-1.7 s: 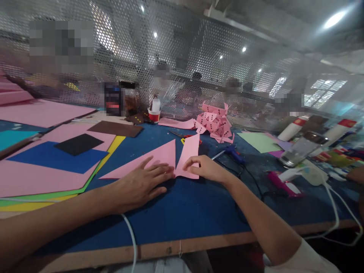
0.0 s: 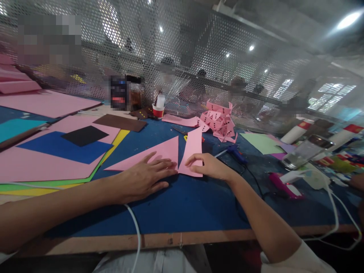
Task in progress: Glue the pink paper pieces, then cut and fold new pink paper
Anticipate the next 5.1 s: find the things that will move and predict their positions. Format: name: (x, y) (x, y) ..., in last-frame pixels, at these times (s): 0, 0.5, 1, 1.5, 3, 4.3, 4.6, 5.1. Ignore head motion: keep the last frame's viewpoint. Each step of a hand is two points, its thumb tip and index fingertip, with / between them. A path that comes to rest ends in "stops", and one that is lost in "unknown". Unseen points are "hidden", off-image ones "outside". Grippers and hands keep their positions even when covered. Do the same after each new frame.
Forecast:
folded pink paper triangle: (156, 155) (156, 155) (157, 154) (156, 153) (145, 152) (145, 153) (149, 150) (158, 158)
pink paper strip: (192, 152) (192, 152) (192, 152) (193, 151) (183, 156) hidden (172, 118) (178, 118)
left hand: (168, 184)/(180, 173) (168, 184)/(180, 173) (168, 184)/(180, 174) (168, 184)/(181, 174) (158, 170)/(169, 170) (159, 172)/(169, 171) (160, 167)/(167, 168) (152, 152)/(158, 149)
right hand: (191, 169)/(186, 166) (192, 169)/(186, 167) (193, 169)/(186, 167) (193, 167)/(186, 166) (198, 146)/(192, 144) unknown

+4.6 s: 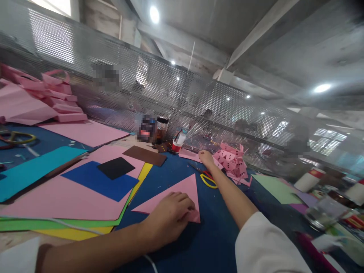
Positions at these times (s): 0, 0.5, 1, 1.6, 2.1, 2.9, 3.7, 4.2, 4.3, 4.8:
folded pink paper triangle: (177, 191) (183, 200) (181, 203) (180, 204) (180, 199) (196, 174) (197, 186) (209, 187) (211, 188) (223, 230)
pink paper strip: (190, 155) (200, 158) stops
left hand: (188, 213)/(195, 215) (178, 193)/(182, 189) (177, 182)/(178, 179) (176, 176)/(175, 176) (177, 182)/(176, 183) (183, 171)/(184, 166) (189, 177)/(193, 177) (205, 169)/(206, 167) (214, 165)/(215, 164) (240, 186)/(233, 188)
right hand: (196, 152)/(197, 150) (193, 213)/(189, 197) (193, 224)/(191, 209) (191, 225)/(192, 207) (191, 214)/(191, 206) (221, 185)/(218, 187) (222, 207)/(217, 196) (225, 198)/(224, 196) (229, 196)/(230, 190) (247, 181)/(243, 181)

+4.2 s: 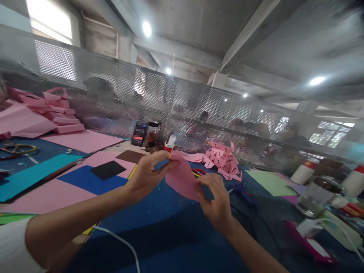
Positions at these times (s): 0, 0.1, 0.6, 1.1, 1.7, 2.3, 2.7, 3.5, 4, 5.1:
folded pink paper triangle: (182, 177) (183, 178) (192, 213) (164, 209) (167, 216) (168, 216) (169, 216) (168, 216) (167, 217) (161, 210)
left hand: (176, 162)/(179, 160) (184, 157)/(186, 157) (210, 175)/(206, 178) (164, 196)/(167, 194) (171, 205)/(180, 205) (171, 205)/(181, 204) (171, 206)/(179, 204) (170, 206)/(178, 204) (173, 201)/(176, 203) (186, 191)/(184, 189)
right hand: (198, 187)/(196, 184) (201, 184)/(201, 179) (215, 169)/(214, 171) (200, 183)/(200, 179) (193, 192)/(191, 192) (199, 193)/(195, 190) (200, 192)/(197, 188) (196, 191)/(196, 188) (191, 192)/(194, 187) (192, 192)/(194, 186)

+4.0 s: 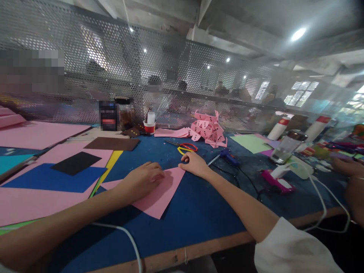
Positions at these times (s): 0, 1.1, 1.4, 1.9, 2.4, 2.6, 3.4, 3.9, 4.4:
left hand: (161, 178)/(165, 179) (175, 166)/(172, 164) (175, 166)/(173, 165) (176, 167)/(174, 165) (172, 168)/(171, 165) (170, 169)/(169, 166) (158, 172)/(155, 172) (150, 173)/(146, 173) (141, 175)/(137, 176)

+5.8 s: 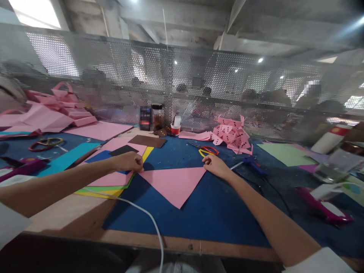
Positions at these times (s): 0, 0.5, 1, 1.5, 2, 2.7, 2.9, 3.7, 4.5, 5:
folded pink paper triangle: (175, 184) (175, 183) (175, 183) (176, 183) (176, 183) (177, 184) (176, 184) (173, 171) (168, 166) (172, 169)
left hand: (143, 171)/(139, 171) (140, 171)/(135, 172) (135, 171)/(132, 173) (158, 168)/(156, 169) (158, 165)/(157, 166) (158, 170)/(158, 170) (156, 174)/(158, 171) (160, 161)/(161, 161) (159, 166)/(164, 153) (161, 169)/(167, 158)
right hand: (205, 167)/(203, 162) (206, 167)/(203, 162) (207, 167)/(203, 162) (207, 167)/(203, 163) (211, 166)/(204, 162) (210, 163)/(205, 160) (198, 167)/(196, 163) (186, 183)/(184, 185) (186, 171)/(188, 174) (190, 163)/(191, 165)

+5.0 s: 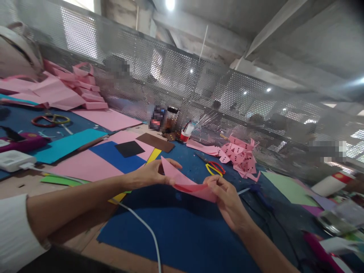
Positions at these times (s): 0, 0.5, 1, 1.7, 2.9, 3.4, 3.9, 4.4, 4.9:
folded pink paper triangle: (187, 184) (197, 191) (200, 178) (210, 184) (215, 184) (215, 185) (215, 186) (211, 186) (211, 182)
left hand: (177, 182)/(180, 168) (182, 171)/(184, 165) (195, 154)/(190, 159) (213, 154)/(209, 159) (217, 149)/(219, 150) (218, 151)/(222, 152) (218, 154)/(224, 156) (215, 154)/(220, 157) (215, 146)/(218, 149)
right hand: (210, 183)/(208, 185) (220, 178)/(218, 181) (242, 166)/(236, 169) (222, 145)/(219, 137) (228, 149)/(226, 149) (230, 151)/(229, 152) (231, 154)/(230, 156) (228, 152)/(227, 154) (226, 152)/(227, 148)

